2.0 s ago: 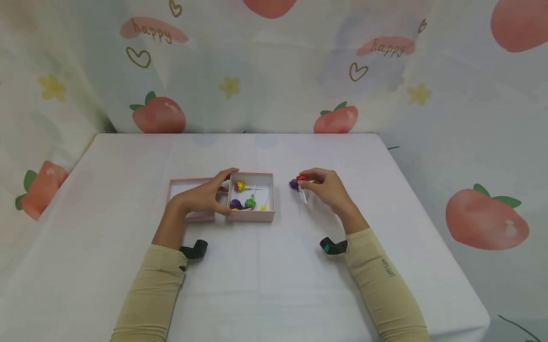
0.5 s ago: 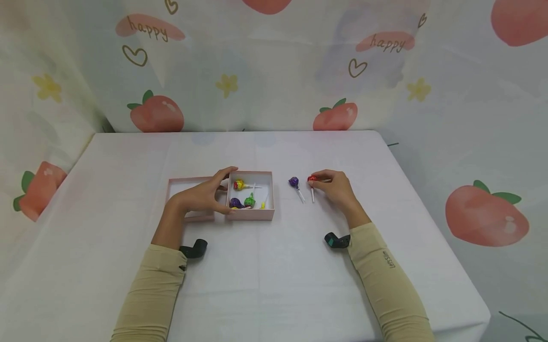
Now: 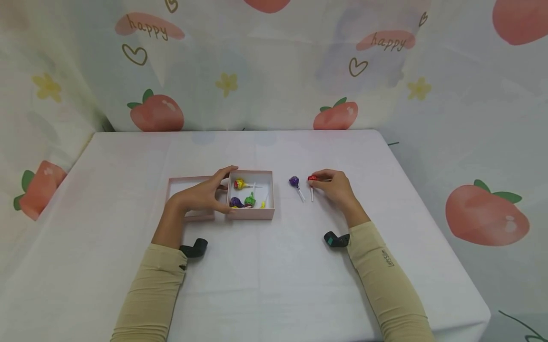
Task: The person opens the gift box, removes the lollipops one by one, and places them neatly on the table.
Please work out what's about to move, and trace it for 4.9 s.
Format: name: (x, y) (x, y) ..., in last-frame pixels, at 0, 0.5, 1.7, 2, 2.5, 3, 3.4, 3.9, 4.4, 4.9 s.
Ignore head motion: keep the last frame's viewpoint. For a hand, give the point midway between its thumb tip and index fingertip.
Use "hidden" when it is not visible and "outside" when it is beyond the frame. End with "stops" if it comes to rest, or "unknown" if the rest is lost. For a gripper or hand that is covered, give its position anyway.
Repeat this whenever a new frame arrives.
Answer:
right hand: (321, 179) (320, 179) (322, 174) (312, 169) (289, 165) (270, 169) (260, 173) (251, 179) (250, 181) (249, 183)

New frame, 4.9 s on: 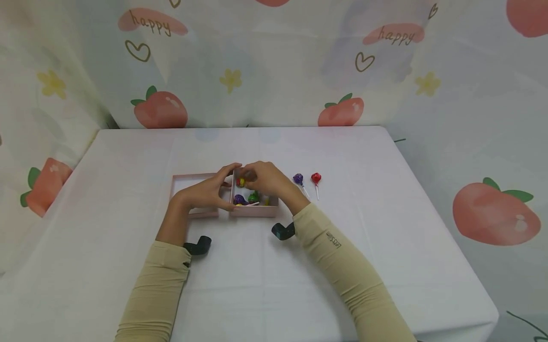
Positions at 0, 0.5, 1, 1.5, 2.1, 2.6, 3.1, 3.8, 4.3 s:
yellow lollipop: (242, 182) (240, 189) (240, 190) (239, 191) (241, 181) (249, 169) (257, 166) (269, 166) (283, 170)
right hand: (252, 181) (250, 185) (249, 189) (249, 189) (251, 182) (257, 169) (265, 168) (278, 167) (291, 169)

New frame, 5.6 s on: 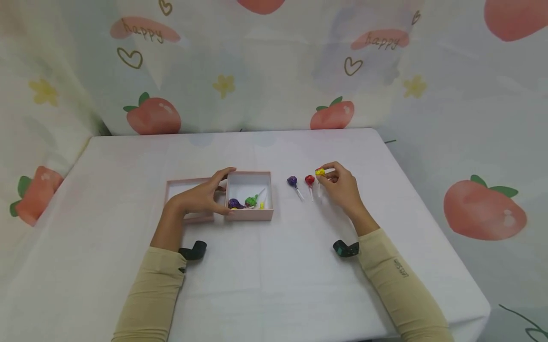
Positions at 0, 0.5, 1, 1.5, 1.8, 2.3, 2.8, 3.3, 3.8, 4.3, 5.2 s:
right hand: (328, 173) (336, 176) (336, 179) (334, 178) (335, 179) (334, 179) (338, 170) (311, 164) (283, 169) (265, 174) (243, 192)

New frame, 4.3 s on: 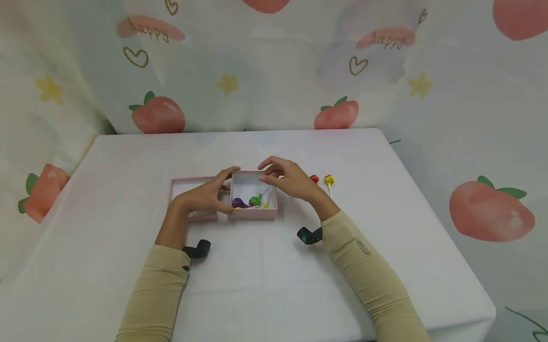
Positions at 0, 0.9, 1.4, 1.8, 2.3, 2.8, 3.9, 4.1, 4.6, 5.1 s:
purple lollipop: (238, 202) (238, 202) (238, 202) (237, 202) (238, 201) (237, 197) (250, 178) (253, 176) (260, 169) (273, 173)
right hand: (270, 174) (247, 191) (250, 199) (248, 202) (247, 204) (246, 197) (257, 179) (261, 176) (269, 170) (283, 172)

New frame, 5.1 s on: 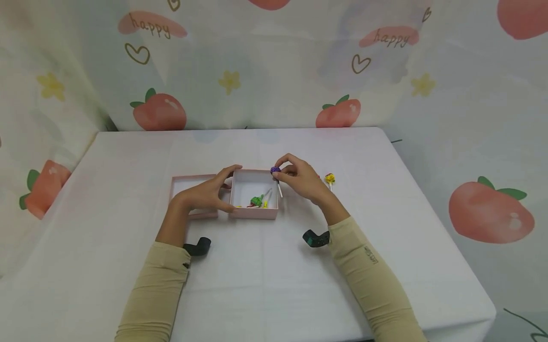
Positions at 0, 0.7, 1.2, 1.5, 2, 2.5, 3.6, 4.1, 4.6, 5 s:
purple lollipop: (275, 172) (294, 174) (311, 172) (321, 171) (345, 171) (349, 177) stops
right hand: (284, 171) (303, 173) (321, 170) (329, 170) (353, 168) (356, 176) stops

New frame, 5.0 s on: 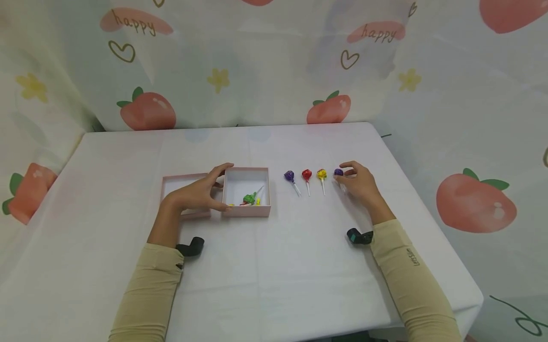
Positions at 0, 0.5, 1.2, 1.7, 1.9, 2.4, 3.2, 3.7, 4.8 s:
green lollipop: (249, 199) (249, 199) (249, 199) (249, 199) (249, 199) (249, 199) (245, 200) (238, 190) (233, 198)
right hand: (346, 171) (342, 164) (291, 166) (266, 178) (261, 182) (252, 192) (254, 200) (246, 194) (243, 197)

